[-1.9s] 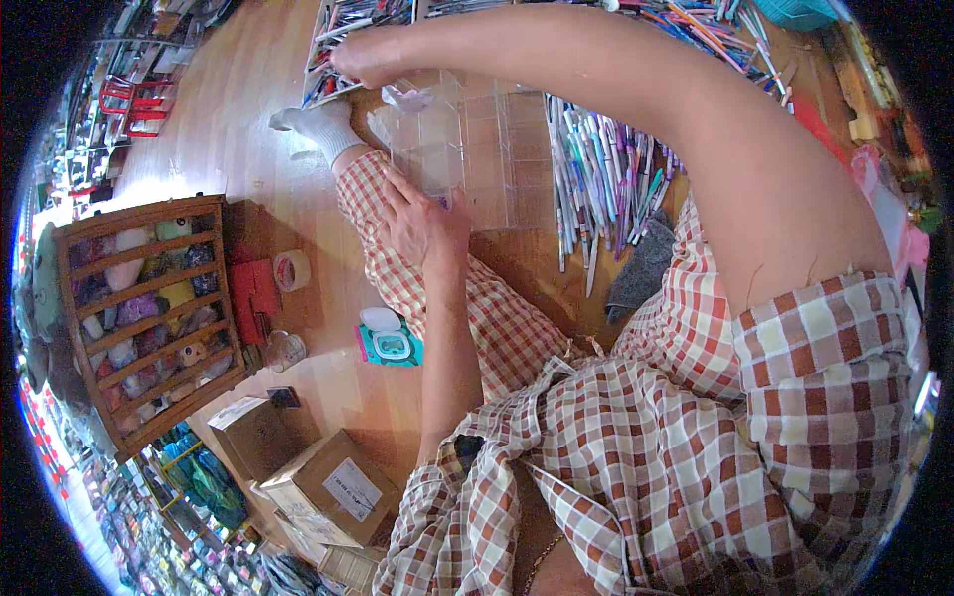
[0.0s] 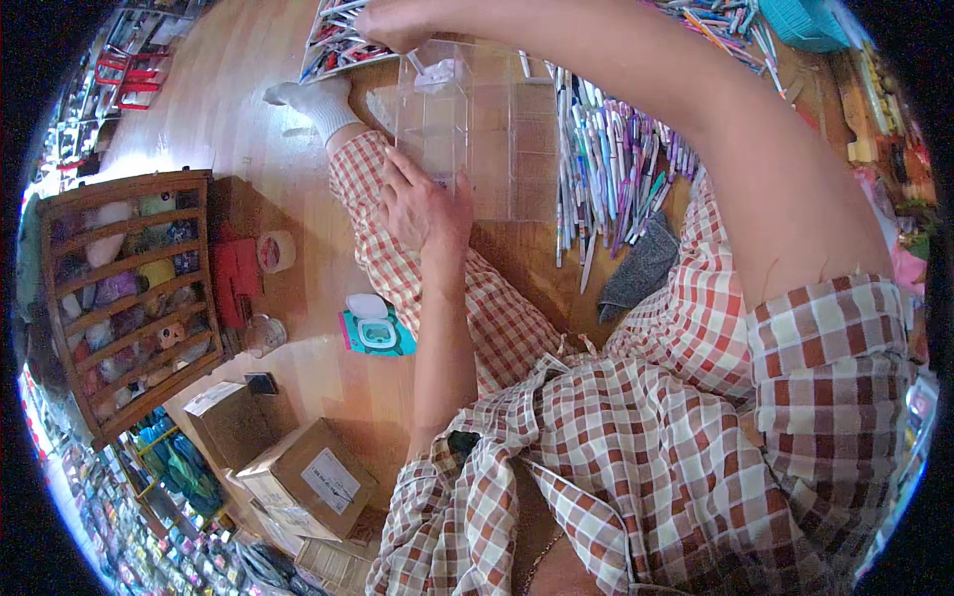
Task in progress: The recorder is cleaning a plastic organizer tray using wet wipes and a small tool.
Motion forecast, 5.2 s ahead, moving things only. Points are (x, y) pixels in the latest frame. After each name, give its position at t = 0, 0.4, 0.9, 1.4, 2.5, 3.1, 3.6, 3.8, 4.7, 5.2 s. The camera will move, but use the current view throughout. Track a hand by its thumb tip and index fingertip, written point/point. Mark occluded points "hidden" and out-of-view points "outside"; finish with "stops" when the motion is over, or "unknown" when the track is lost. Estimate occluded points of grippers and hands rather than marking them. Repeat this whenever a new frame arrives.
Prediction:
clear plastic organizer tray: (474, 140) (470, 146) (478, 138) (482, 138) (484, 137) (474, 140) (489, 128) (454, 142) (458, 150) (458, 150)
crumpled purple-stained wipe: (437, 73) (431, 76) (438, 84) (455, 63) (461, 64) (426, 80) (435, 47) (396, 80) (396, 80) (409, 98)
slim white pen: (416, 63) (426, 62) (438, 62) hidden (458, 61) (415, 79) (397, 56) (390, 47) (409, 11) hidden
left hand: (456, 176)/(389, 148) (455, 178)/(386, 151) (454, 175)/(387, 148) (456, 174)/(388, 147) (460, 172)/(393, 145) (451, 173)/(384, 147) (457, 167)/(388, 140) (441, 178)/(369, 158) (386, 115)/(386, 97) (413, 94)/(407, 98)
right hand: (370, 41)/(377, 43) (417, 66)/(412, 62) (398, 47)/(394, 44) (387, 52)/(395, 51) (407, 47)/(408, 45) (413, 57)/(409, 55) (400, 23)/(401, 19) (398, 37)/(399, 35) outside outside

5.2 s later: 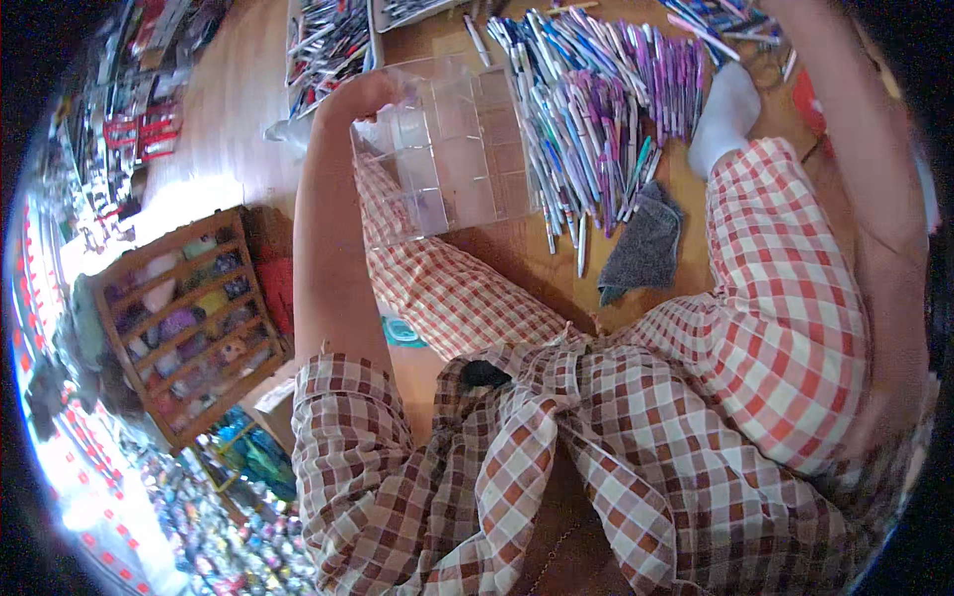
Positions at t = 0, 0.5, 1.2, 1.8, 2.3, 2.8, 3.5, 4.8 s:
clear plastic organizer tray: (452, 149) (452, 149) (446, 161) (430, 168) (434, 171) (434, 171) (406, 186) (390, 200)
crumpled purple-stained wipe: (391, 110) (347, 68) hidden hidden hidden (457, 199) (460, 218) hidden
slim white pen: hidden hidden hidden hidden hidden hidden (541, 166) (459, 225)
left hand: (402, 100)/(400, 104) (332, 71)/(323, 76) (413, 51)/(404, 76) (393, 68)/(375, 79) (336, 91)/(335, 89) (435, 215)/(438, 198) (434, 231)/(400, 203) (433, 226)/(372, 234)
right hand: outside (722, 81)/(710, 85) (723, 82)/(712, 87) (716, 75)/(712, 78) (720, 72)/(713, 79) (686, 64)/(687, 74) (555, 151)/(562, 140) (482, 214)/(482, 215)

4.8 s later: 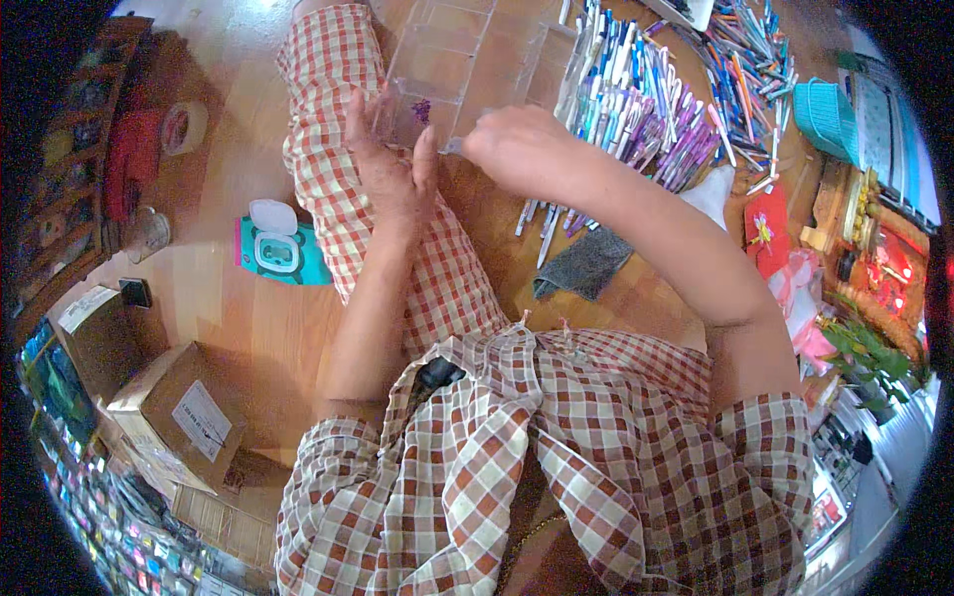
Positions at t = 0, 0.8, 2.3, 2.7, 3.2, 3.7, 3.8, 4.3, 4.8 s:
clear plastic organizer tray: (477, 69) (473, 73) (484, 82) (478, 84) (486, 84) (489, 88) (493, 89) (495, 95) (524, 89)
crumpled purple-stained wipe: hidden (478, 133) (482, 134) (485, 134) (486, 121) (487, 130) (486, 128) (490, 136) (506, 134)
slim white pen: (455, 145) (483, 118) (475, 125) (498, 112) (499, 116) (507, 126) (499, 121) hidden hidden
left hand: (430, 128)/(350, 94) (441, 121)/(382, 93) (436, 117)/(386, 91) (439, 120)/(384, 92) (446, 119)/(390, 90) (444, 120)/(389, 92) (445, 120)/(390, 92) (450, 121)/(395, 92) (462, 114)/(414, 86)
right hand: (497, 150)/(488, 150) (499, 112)/(499, 106) (493, 105)/(494, 98) (516, 108)/(520, 101) (519, 106)/(519, 98) (527, 121)/(527, 116) (524, 121)/(524, 117) (511, 131)/(510, 130) (532, 117)/(528, 114)

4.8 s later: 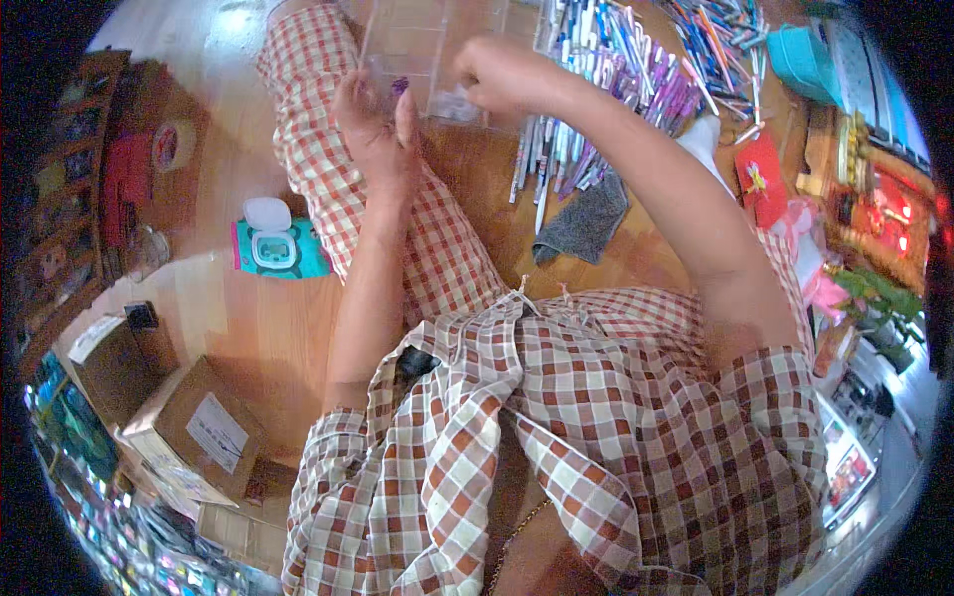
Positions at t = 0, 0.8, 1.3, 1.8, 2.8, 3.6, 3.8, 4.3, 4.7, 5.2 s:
clear plastic organizer tray: (453, 54) (474, 51) (469, 46) (458, 50) (441, 63) (440, 63) (438, 62) (444, 59) (447, 59) (449, 47)
crumpled purple-stained wipe: (456, 106) (493, 85) (487, 98) (466, 105) (459, 100) (447, 110) (447, 125) (451, 120) (433, 111) (472, 100)
slim white pen: hidden hidden (499, 74) (486, 79) (468, 86) (474, 96) (476, 98) (480, 105) (482, 87) (485, 61)
left hand: (410, 93)/(357, 75) (429, 99)/(375, 77) (416, 95)/(360, 75) stops
right hand: (482, 84)/(478, 82) (471, 15)/(465, 12) (503, 39)/(499, 41) (486, 82)/(481, 79) (484, 67)/(485, 63) (471, 87)/(462, 86) (470, 108)/(463, 106) (488, 92)/(489, 85) (437, 89)/(439, 82) (522, 39)/(519, 40)

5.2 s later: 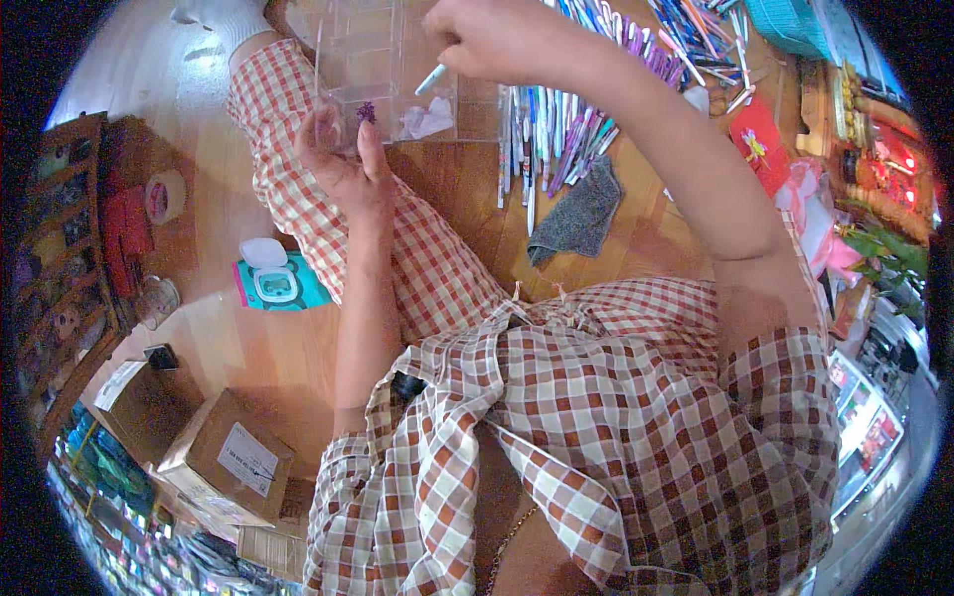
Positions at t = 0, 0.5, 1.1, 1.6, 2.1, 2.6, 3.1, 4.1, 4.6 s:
clear plastic organizer tray: (405, 66) (430, 57) (431, 55) (427, 57) (424, 54) (393, 80) stops
crumpled purple-stained wipe: (426, 119) (407, 109) (434, 96) (441, 67) (430, 72) (404, 82) stops
slim white pen: (432, 77) (437, 70) (441, 61) (470, 55) (440, 68) (457, 42) (479, 41) (471, 47) (450, 51)
left hand: (368, 124)/(314, 115) (371, 131)/(317, 123) (367, 133)/(315, 122) (348, 134)/(303, 126) (353, 137)/(302, 130) (297, 190)/(250, 184) (276, 283)/(273, 282) (279, 276)/(277, 274) (287, 282)/(283, 280)
right hand: (464, 47)/(463, 48) (431, 87)/(431, 86) (462, 72)/(474, 70) (489, 53)/(494, 53) (461, 49)/(451, 47) (503, 37)/(507, 37) (521, 42)/(524, 45) (508, 48)/(517, 47) (491, 54)/(497, 51)

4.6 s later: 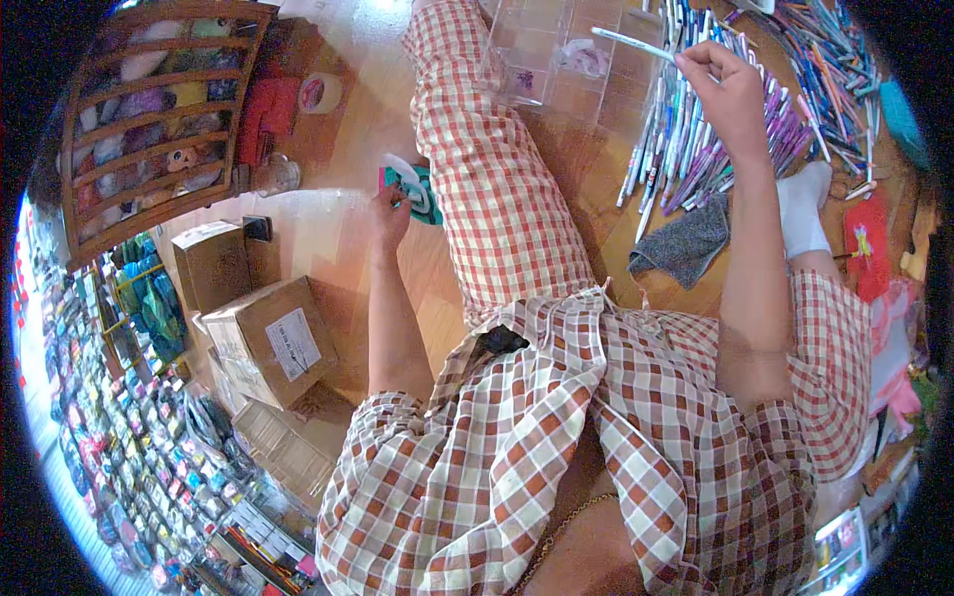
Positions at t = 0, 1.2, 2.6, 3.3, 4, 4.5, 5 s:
slim white pen: (639, 45) (426, 189) hidden hidden hidden hidden hidden
teal wet wipe pack: (411, 192) (426, 193) (431, 196) (435, 197) stops
left hand: (406, 203)/(404, 200) (409, 197)/(409, 198) (429, 200)/(425, 197) (436, 195)/(434, 188) (395, 194)/(389, 194) (374, 197)/(370, 196) (393, 197)/(389, 197)
right hand: (675, 61)/(679, 62) (456, 176)/(455, 174) (456, 182)/(457, 180) (459, 175)/(459, 173) (457, 176)/(459, 174) (463, 169)/(464, 166) (459, 164)/(460, 163)

